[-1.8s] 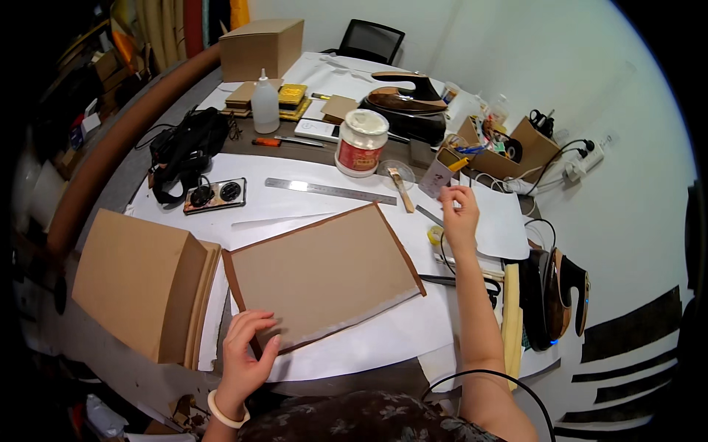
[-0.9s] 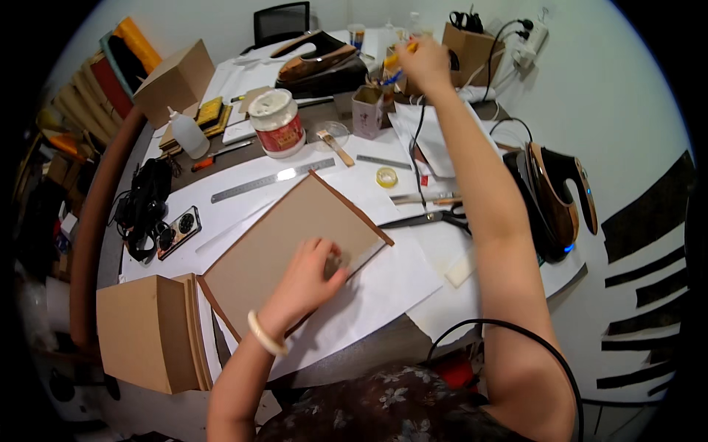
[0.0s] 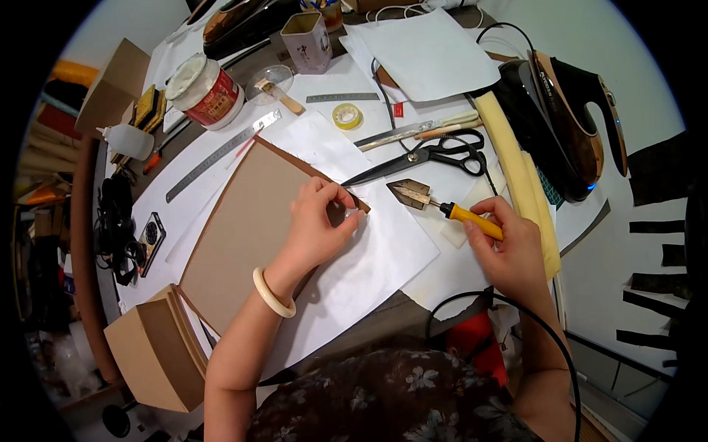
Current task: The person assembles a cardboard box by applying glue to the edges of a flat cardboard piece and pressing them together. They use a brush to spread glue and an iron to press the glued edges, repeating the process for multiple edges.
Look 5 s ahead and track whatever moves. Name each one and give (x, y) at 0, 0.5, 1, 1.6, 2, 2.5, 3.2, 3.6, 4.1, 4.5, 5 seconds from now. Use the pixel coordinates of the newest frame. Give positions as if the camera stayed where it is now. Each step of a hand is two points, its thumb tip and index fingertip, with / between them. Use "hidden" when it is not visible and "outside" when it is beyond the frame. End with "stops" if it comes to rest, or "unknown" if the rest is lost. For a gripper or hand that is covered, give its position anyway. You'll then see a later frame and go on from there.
flat cardboard panel with brown edging: (257, 232) (260, 228) (260, 228) (260, 227) (257, 228) (261, 238) (255, 256) stops
mini iron with yellow handle: (445, 208) (423, 233) (401, 245) (394, 243) (391, 239) (442, 181) (381, 220) (378, 219) (376, 226) (365, 233) (355, 249)
left hand: (356, 217)/(347, 211) (350, 211)/(343, 212) (349, 210)/(345, 210) (349, 210)/(344, 208) (330, 203)/(325, 201) (324, 271)/(293, 243) (326, 288)/(306, 289) (318, 283)/(307, 289) (315, 280)/(306, 286) stops
right hand: (472, 225)/(480, 220) (448, 250)/(455, 242) (419, 267)/(425, 259) (409, 267)/(418, 262) (403, 265)/(411, 258) (474, 200)/(473, 183) (402, 211)/(412, 194) (398, 209)/(409, 193) (400, 216)/(406, 202) (389, 224)/(401, 212) (379, 241)/(391, 231)

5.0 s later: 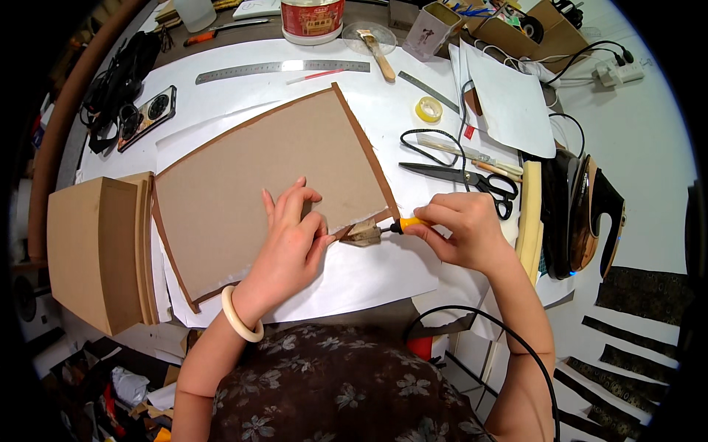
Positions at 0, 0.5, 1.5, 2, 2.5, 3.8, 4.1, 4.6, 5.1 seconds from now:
mini iron with yellow handle: (394, 227) (415, 203) (393, 241) (379, 236) (371, 234) (403, 224) (402, 216) (364, 243) (357, 236)
left hand: (326, 237)/(314, 240) (324, 236)/(314, 241) (299, 258)/(282, 248) (292, 256)/(278, 257) (292, 251)/(279, 255) (304, 243)/(291, 249) (298, 243)/(285, 240) (283, 263)/(268, 264) (280, 256)/(271, 257)
right hand: (414, 230)/(429, 227) (437, 207)/(450, 202) (416, 243)/(426, 236) (404, 238)/(412, 231) (394, 233)/(403, 227) (423, 224)/(433, 220) (422, 218)/(433, 213) (387, 242)/(397, 236) (380, 235)/(391, 229)

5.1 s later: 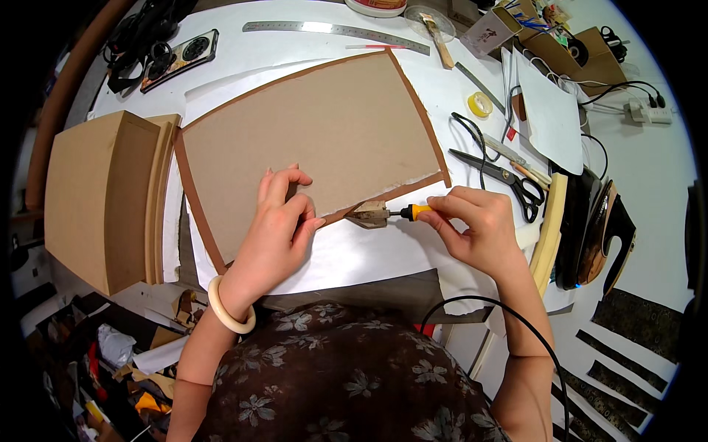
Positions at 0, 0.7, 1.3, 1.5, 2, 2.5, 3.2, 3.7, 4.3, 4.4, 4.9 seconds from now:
flat cardboard panel with brown edging: (310, 149) (310, 147) (310, 149) (309, 151) (306, 149) (306, 149) (306, 150) (306, 148) (326, 144) (323, 144) (320, 140)
mini iron with yellow handle: (403, 212) (404, 213) (400, 216) (392, 217) (382, 220) (371, 218) (390, 216) (450, 179) (453, 208) (443, 216) (377, 231)
left hand: (315, 222)/(306, 222) (330, 215)/(320, 216) (302, 243)/(283, 233) (299, 242)/(282, 241) (298, 234)/(281, 239) unknown
right hand: (426, 215)/(437, 211) (432, 217)/(447, 211) (427, 218)/(440, 212) (421, 217)/(433, 215) (410, 217)/(425, 216) (401, 221)/(411, 217) (413, 218)/(429, 217) (471, 190)/(481, 193) (475, 209)/(487, 215) (463, 214)/(477, 219) (399, 228)/(420, 231)

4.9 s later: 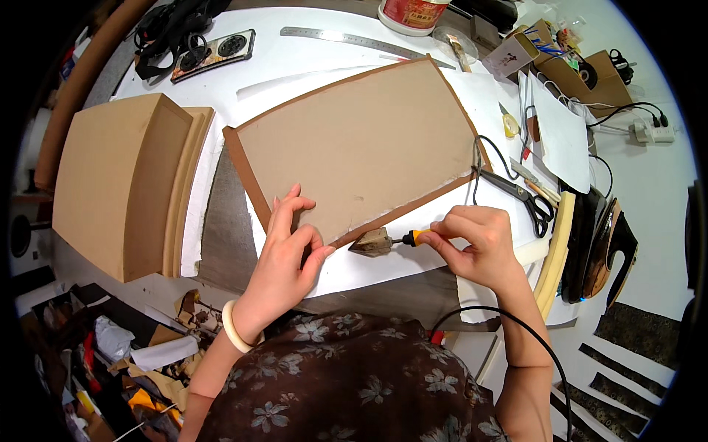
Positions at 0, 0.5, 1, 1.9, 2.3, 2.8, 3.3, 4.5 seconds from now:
flat cardboard panel with brown edging: (356, 148) (350, 148) (350, 148) (347, 149) (346, 150) (345, 154) (342, 156) (339, 156)
mini iron with yellow handle: (406, 238) (401, 230) (390, 235) (373, 248) (369, 255) (361, 266) (355, 262) (368, 252)
left hand: (328, 248)/(312, 253) (329, 243)/(312, 251) (325, 239)/(313, 245) (304, 255)/(291, 261) (304, 254)/(290, 259) (301, 248)/(293, 249) (293, 238)/(296, 236) (287, 232)/(307, 208)
right hand: (426, 236)/(447, 240) (422, 226)/(442, 231) (411, 231)/(431, 235) (394, 246)/(415, 253) (390, 256)/(409, 259) (385, 267)/(401, 269) (379, 263)/(397, 269) (391, 250)/(412, 259)

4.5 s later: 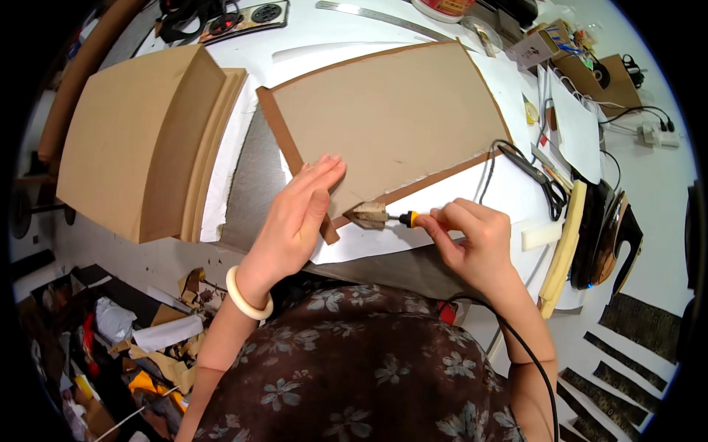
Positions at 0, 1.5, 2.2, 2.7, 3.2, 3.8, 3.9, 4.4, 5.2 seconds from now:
flat cardboard panel with brown edging: (382, 122) (383, 118) (376, 110) (345, 118) (378, 61) (157, 109) (157, 140) stops
mini iron with yellow handle: (403, 219) (544, 63) (549, 39) (558, 53) stops
glue brush with wooden handle: (485, 40) (485, 40) (485, 40) (485, 40) (485, 40) (485, 40) (488, 48) (529, 19) (506, 44)
left hand: (327, 191)/(342, 172) (312, 212)/(342, 184) (390, 187)/(385, 187) (379, 199)/(382, 196) (402, 223)/(406, 222) (185, 172)/(188, 148) (171, 175)/(181, 155) (256, 185)/(289, 159) (264, 171)/(298, 162)
right hand: (426, 217)/(445, 227) (550, 77)/(555, 80) (548, 42)/(558, 44) (406, 64)/(416, 61) (521, 58)/(520, 67) (516, 5)/(511, 4) (490, 35)/(498, 38) (532, 26)/(531, 28) (511, 45)/(513, 49)

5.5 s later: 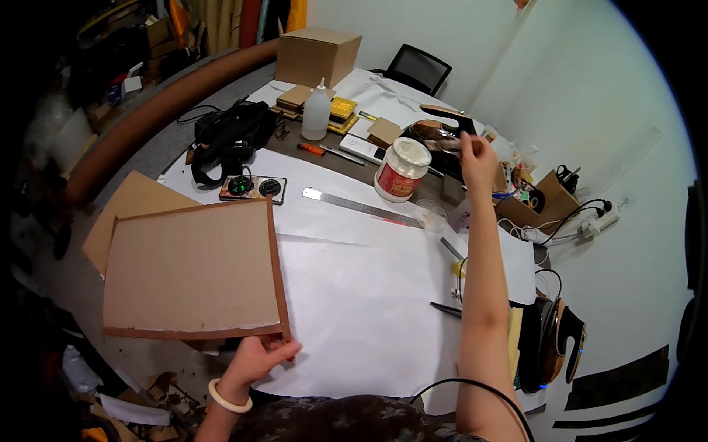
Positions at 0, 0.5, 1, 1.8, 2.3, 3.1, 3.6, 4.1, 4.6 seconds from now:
glue brush with wooden handle: (454, 144) (415, 147) (441, 143) (307, 316) (301, 323) (301, 302) (293, 276) (292, 251) (296, 224)
left hand: (290, 341)/(291, 341) (287, 350)/(288, 353) (254, 326)/(280, 327) (255, 303)/(259, 303) (254, 303)/(259, 305) (253, 302)/(258, 299) (254, 304)/(256, 297) (254, 304)/(254, 296) (252, 305)/(247, 291)
right hand: (461, 137)/(462, 144) (410, 142)/(421, 147) (452, 131)/(454, 139) (326, 305)/(336, 301) (322, 314)/(333, 308) (322, 292)/(332, 297) (319, 261)/(326, 270) (317, 232)/(321, 237) (310, 209)/(313, 211)

